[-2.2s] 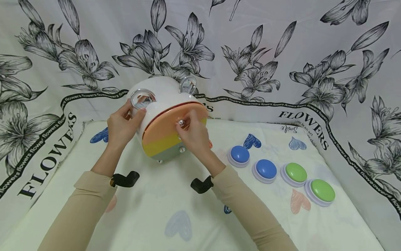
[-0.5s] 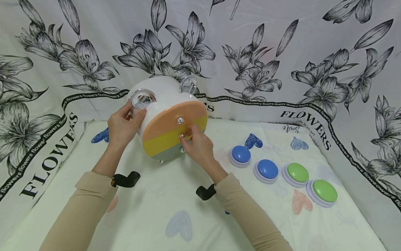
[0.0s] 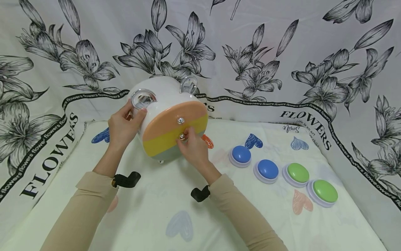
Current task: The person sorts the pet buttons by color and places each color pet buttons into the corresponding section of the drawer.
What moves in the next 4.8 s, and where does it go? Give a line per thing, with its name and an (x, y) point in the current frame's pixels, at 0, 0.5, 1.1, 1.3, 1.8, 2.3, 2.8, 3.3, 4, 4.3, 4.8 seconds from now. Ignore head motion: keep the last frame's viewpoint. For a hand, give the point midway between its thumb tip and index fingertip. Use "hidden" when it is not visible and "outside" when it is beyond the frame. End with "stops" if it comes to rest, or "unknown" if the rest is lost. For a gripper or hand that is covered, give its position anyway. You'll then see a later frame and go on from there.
yellow drawer: (175, 137) (175, 138) (178, 140) (179, 140) (181, 142) (182, 144) (183, 145) (184, 147) (186, 148) stops
right hand: (176, 138) (177, 137) (180, 142) (182, 143) (184, 148) (187, 152) (189, 154) (192, 158) (193, 164) (195, 165) (196, 166)

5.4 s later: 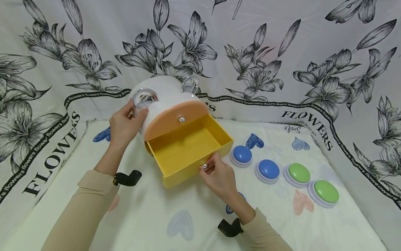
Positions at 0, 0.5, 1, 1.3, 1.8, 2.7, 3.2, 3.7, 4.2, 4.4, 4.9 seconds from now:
blue pet button: (241, 155) (241, 155) (241, 155) (241, 155) (241, 155) (241, 155) (241, 155) (241, 155) (242, 153) (243, 151) (247, 140)
right hand: (200, 167) (200, 168) (203, 168) (213, 165) (232, 153) (239, 151) (239, 153) (239, 154) (240, 152) (241, 149) (247, 139)

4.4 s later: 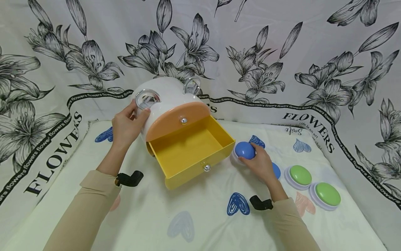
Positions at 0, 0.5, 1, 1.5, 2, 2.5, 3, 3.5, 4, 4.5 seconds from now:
blue pet button: (244, 152) (249, 142) (249, 129) (233, 122) (216, 127) (201, 136) (189, 143) (178, 149) (171, 154) (170, 154)
right hand: (242, 150) (248, 140) (248, 126) (231, 120) (213, 126) (197, 134) (185, 142) (174, 148) (166, 153) (166, 153)

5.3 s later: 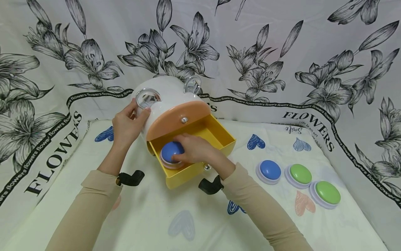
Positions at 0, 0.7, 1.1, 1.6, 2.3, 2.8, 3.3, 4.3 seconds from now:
right hand: (166, 150) (176, 145) (193, 141) (228, 145) (264, 153) (268, 160) (269, 167) (270, 171)

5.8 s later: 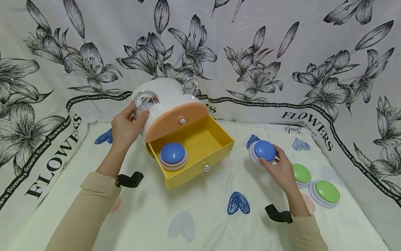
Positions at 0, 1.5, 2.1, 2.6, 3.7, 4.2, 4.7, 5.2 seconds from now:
blue pet button: (263, 152) (231, 124) (215, 128) (205, 136) (198, 140) stops
right hand: (264, 152) (231, 124) (215, 127) (202, 134) (195, 138) (196, 142) (195, 136) (200, 137)

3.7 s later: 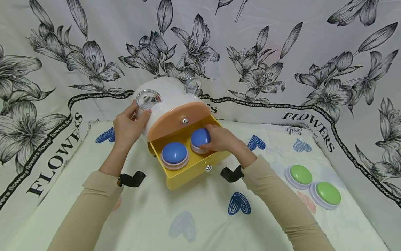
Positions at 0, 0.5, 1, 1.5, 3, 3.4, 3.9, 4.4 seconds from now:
right hand: (197, 138) (198, 141) (197, 136) (202, 137) (209, 167) (204, 169) stops

